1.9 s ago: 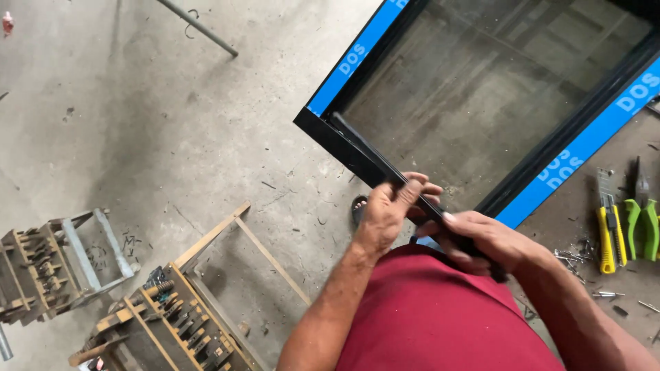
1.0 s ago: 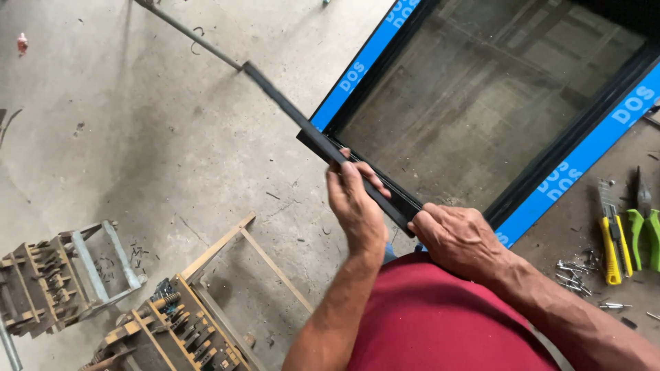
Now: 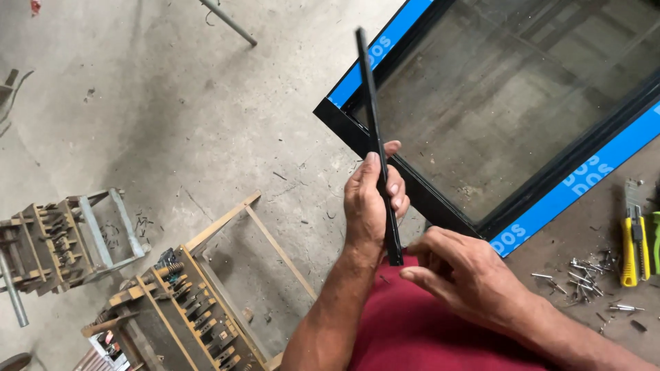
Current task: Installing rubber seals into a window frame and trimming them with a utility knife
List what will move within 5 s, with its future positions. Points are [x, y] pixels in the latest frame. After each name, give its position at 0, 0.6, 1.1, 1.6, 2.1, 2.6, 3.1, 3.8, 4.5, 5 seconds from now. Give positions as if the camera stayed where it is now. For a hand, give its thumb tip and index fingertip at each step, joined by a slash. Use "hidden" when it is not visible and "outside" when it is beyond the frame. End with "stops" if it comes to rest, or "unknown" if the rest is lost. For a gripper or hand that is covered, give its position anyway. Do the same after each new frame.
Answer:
long black seal strip: [378, 149] [375, 150] [387, 166] [414, 145] [430, 165] [452, 190] [472, 218] [475, 223] [487, 214] [476, 218]
left hand: [374, 155]/[401, 146] [379, 177]/[397, 160] [383, 173]/[407, 164] [413, 183]/[429, 166] [423, 185]/[440, 190] [442, 196]/[460, 215] [458, 220]/[478, 236] [461, 224]/[483, 239] [477, 233]/[457, 261] [444, 242]/[461, 262]
right hand: [404, 278]/[413, 264] [424, 271]/[430, 278] [419, 280]/[410, 262] [437, 264]/[441, 273] [443, 249]/[442, 248] [443, 286]/[432, 265] [440, 298]/[431, 296] [446, 303]/[441, 273] [497, 207]/[503, 233] [586, 137]/[581, 123]

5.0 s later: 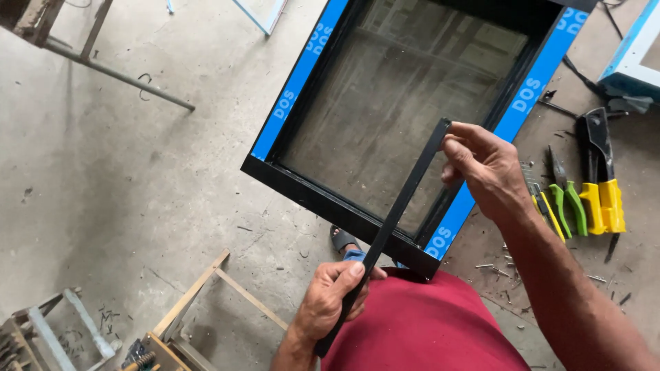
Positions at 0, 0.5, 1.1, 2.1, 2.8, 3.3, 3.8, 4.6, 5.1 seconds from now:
long black seal strip: [385, 235] [371, 248] [353, 263] [346, 269] [343, 256] [334, 275] [411, 263] [512, 230] [507, 224]
left hand: [362, 265]/[384, 278] [352, 284]/[352, 290] [367, 263]/[365, 246] [355, 263]/[364, 270] [355, 252]/[354, 257] [343, 232]/[365, 253] [412, 236]/[422, 256] [418, 186]/[406, 198] [391, 186]/[346, 175]
right hand: [447, 145]/[444, 134] [426, 160]/[422, 161] [394, 208]/[391, 213] [381, 220]/[378, 216] [369, 228]/[377, 240] [373, 210]/[374, 205] [488, 190]/[475, 188] [586, 159]/[582, 167] unknown

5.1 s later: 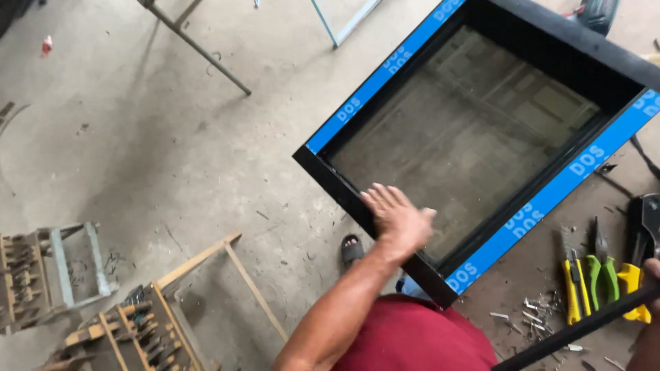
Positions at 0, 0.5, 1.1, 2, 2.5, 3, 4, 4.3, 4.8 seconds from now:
long black seal strip: [534, 281] [534, 266] [274, 137] [291, 128] [303, 115] [298, 92] [310, 130] [313, 118] [327, 183]
left hand: [430, 210]/[390, 188] [501, 281]/[500, 275] [291, 148]/[288, 150] [295, 135]/[303, 144] [306, 120]/[319, 135] [297, 107]/[303, 124] [323, 148]/[317, 138] [323, 134]/[312, 132] [318, 177]/[305, 189]

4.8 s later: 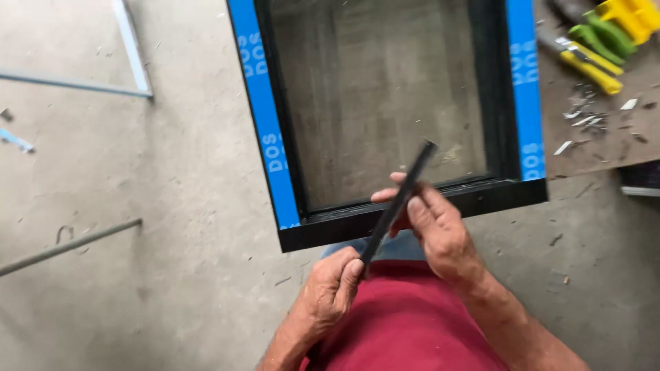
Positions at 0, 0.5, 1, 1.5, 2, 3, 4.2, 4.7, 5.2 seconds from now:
long black seal strip: [369, 253] [420, 244] [545, 148] outside outside outside outside outside outside
left hand: [359, 262]/[357, 281] [405, 271]/[392, 289] [549, 180]/[533, 198] outside outside outside outside outside outside
right hand: [411, 200]/[392, 180] [482, 179]/[472, 203] [532, 172]/[537, 191] outside outside outside outside outside outside

